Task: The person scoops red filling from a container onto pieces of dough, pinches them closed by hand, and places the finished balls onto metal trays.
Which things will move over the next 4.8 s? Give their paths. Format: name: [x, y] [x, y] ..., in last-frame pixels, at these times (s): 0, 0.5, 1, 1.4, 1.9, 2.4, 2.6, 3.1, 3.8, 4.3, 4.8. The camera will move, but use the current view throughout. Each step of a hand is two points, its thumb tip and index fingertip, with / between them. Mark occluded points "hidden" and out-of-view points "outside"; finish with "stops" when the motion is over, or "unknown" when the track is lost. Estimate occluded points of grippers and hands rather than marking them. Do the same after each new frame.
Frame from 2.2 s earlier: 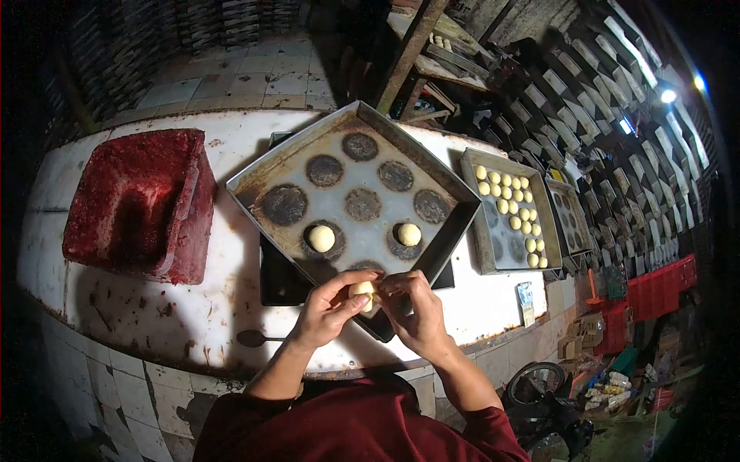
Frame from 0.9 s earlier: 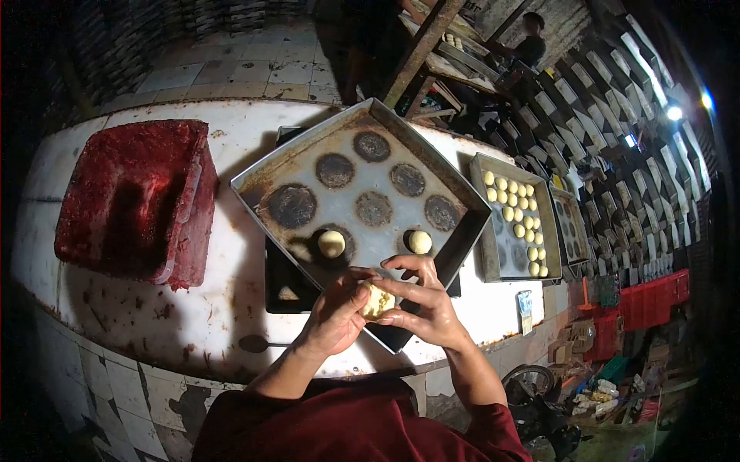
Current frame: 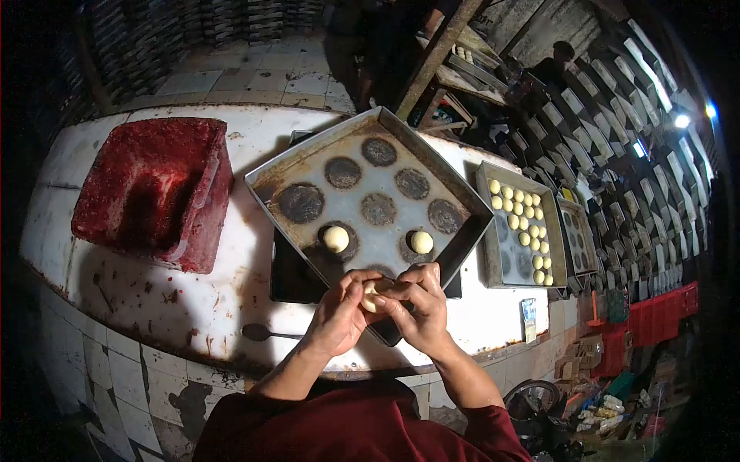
pale yellow dough ball: [372, 297] [376, 301] [371, 296] [372, 272] [400, 215] [384, 207] stops
pale yellow dough ball: [548, 280] [548, 280] [548, 280] [548, 280] [548, 280] [548, 280] [548, 280] [561, 267] [426, 436] outside [247, 394]
large metal spoon: [268, 334] [268, 334] [268, 334] [268, 334] [268, 334] [268, 334] [268, 334] [268, 334] [268, 334] [268, 334] [194, 347]
left hand: [359, 286]/[376, 275] [363, 272]/[381, 275] [356, 277]/[376, 277] [357, 266]/[374, 260] [352, 271]/[383, 268] [301, 320]/[330, 297] [335, 339]/[359, 308] [453, 365]/[454, 355] [411, 439]/[413, 422] outside [254, 398]/[234, 380]
right hand: [379, 306]/[383, 288] [385, 323]/[390, 285] [382, 303]/[389, 290] [385, 305]/[416, 263] [391, 221]/[407, 204] [377, 200]/[390, 175] [416, 186]/[422, 168] [546, 271]/[546, 267] [448, 449]/[444, 450] [298, 404]/[294, 393] [237, 355]/[225, 349]

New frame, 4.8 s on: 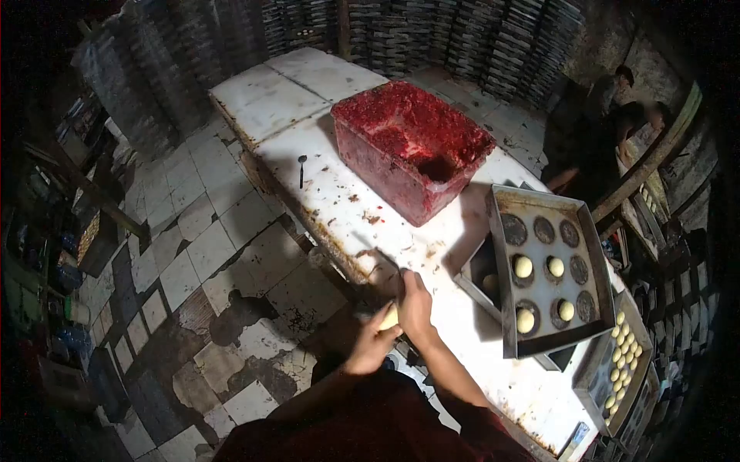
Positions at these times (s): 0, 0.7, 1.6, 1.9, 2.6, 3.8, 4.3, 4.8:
pale yellow dough ball: [390, 316] [298, 197] [329, 210] [329, 206] [312, 197] [340, 160] [374, 247] [347, 293]
large metal spoon: [382, 255] [358, 195] [391, 168] [392, 134] [415, 149] [378, 213] [401, 267] [433, 269]
left hand: [391, 325]/[384, 303] [289, 179]/[297, 182] [325, 186]/[331, 193] [318, 183]/[328, 189] [299, 176]/[310, 181] [323, 144]/[343, 146] [356, 244]/[368, 230] [331, 292]/[349, 270]
right hand: [412, 285]/[409, 273] [361, 196]/[358, 194] [398, 153]/[399, 156] [399, 115]/[399, 117] [413, 142]/[415, 143] [372, 200]/[370, 190] [411, 271]/[410, 273] [415, 296]/[418, 290]

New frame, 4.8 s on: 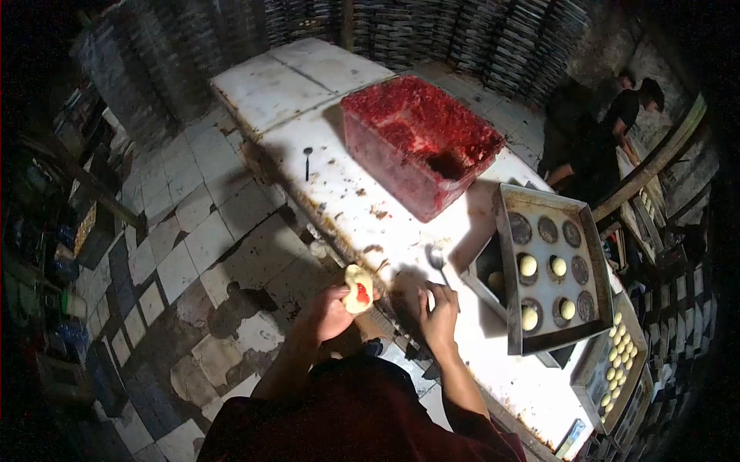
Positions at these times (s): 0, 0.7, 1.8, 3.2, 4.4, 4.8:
pale yellow dough ball: [358, 290] [388, 407] [524, 444] [519, 416] [549, 263] [520, 228]
left hand: [344, 289]/[362, 267] [384, 414]/[392, 397] [527, 445]/[533, 439] [528, 425]/[539, 415] [520, 258]/[538, 269] [466, 252]/[481, 252]
right hand: [426, 293]/[428, 288] [393, 416]/[396, 409] outside [533, 421]/[535, 418] [548, 268]/[568, 247] [530, 212]/[542, 201]

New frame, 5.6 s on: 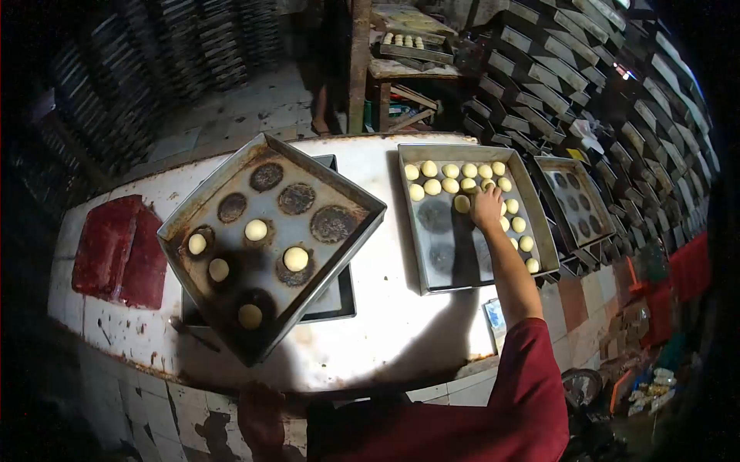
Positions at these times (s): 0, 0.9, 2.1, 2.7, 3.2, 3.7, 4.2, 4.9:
pale yellow dough ball: [488, 186] outside [106, 333] [90, 328] [79, 324] [79, 346] [110, 362] [94, 330]
large metal spoon: [193, 334] [193, 334] [82, 266] [84, 275] [86, 283] [131, 335] [99, 268] [112, 283]
left hand: [240, 397]/[252, 384] outside [105, 346]/[107, 323] [101, 325]/[108, 325] [74, 326]/[82, 314] [83, 350]/[78, 339] [108, 371]/[109, 357] [90, 336]/[98, 326]
right hand: [474, 199]/[477, 195] outside [84, 282]/[74, 266] [111, 267]/[115, 264] [72, 283]/[77, 279] [135, 342]/[114, 334] [89, 265]/[92, 262] [97, 273]/[100, 273]

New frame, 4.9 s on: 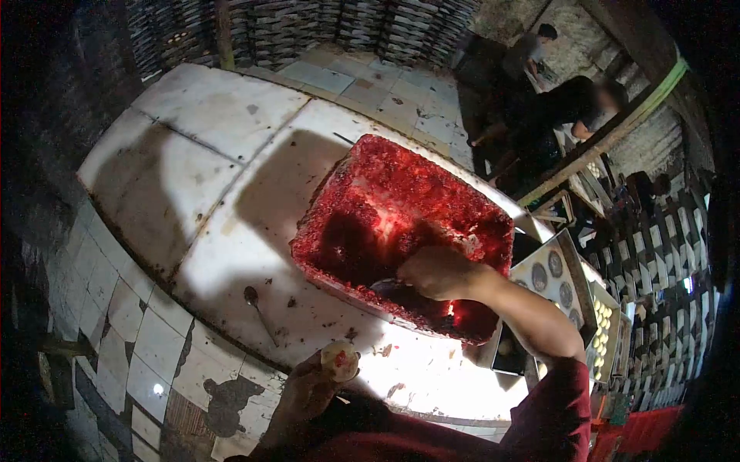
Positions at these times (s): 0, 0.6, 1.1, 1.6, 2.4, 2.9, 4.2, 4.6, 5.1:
pale yellow dough ball: [340, 360] [411, 359] [405, 414] outside outside [521, 461] [545, 412] [548, 402] [549, 367]
large metal spoon: [391, 285] [440, 366] [448, 365] [454, 371] stops
left hand: [334, 375]/[343, 349] [420, 408]/[442, 380] [432, 456]/[420, 425] outside outside outside [577, 422]/[578, 416] [580, 409]/[580, 404] [571, 377]/[577, 365]
right hand: [414, 276]/[407, 274] [461, 382]/[465, 380] [469, 387]/[467, 381] outside outside outside [578, 428]/[580, 424] [579, 413]/[581, 409] [572, 387]/[583, 377]

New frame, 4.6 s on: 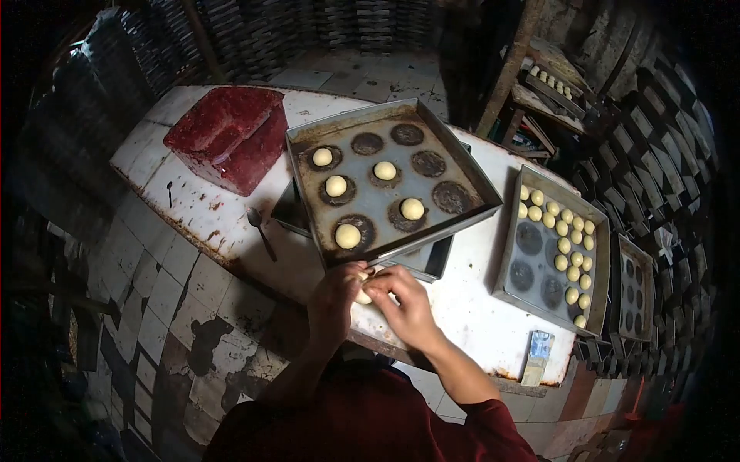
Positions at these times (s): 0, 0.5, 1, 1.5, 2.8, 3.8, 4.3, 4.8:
pale yellow dough ball: [363, 289] [356, 229] [362, 180] [367, 144] stops
pale yellow dough ball: hidden hidden hidden hidden [213, 360] [182, 183] [182, 186] [173, 173]
large metal spoon: [260, 231] [260, 231] [260, 231] [260, 231] [260, 231] [227, 122] [224, 147] [182, 123]
left hand: [353, 279]/[357, 269] [295, 192]/[333, 191] [210, 207]/[245, 194] [260, 245]/[299, 228] [213, 362]/[215, 347] [177, 189]/[188, 181] [175, 187]/[188, 188] [161, 176]/[177, 172]
right hand: [366, 296]/[370, 287] [308, 215]/[314, 195] [350, 137]/[365, 131] [450, 130]/[458, 121] [194, 309]/[203, 313] [223, 118]/[231, 117] [224, 140]/[227, 141] [178, 121]/[181, 114]

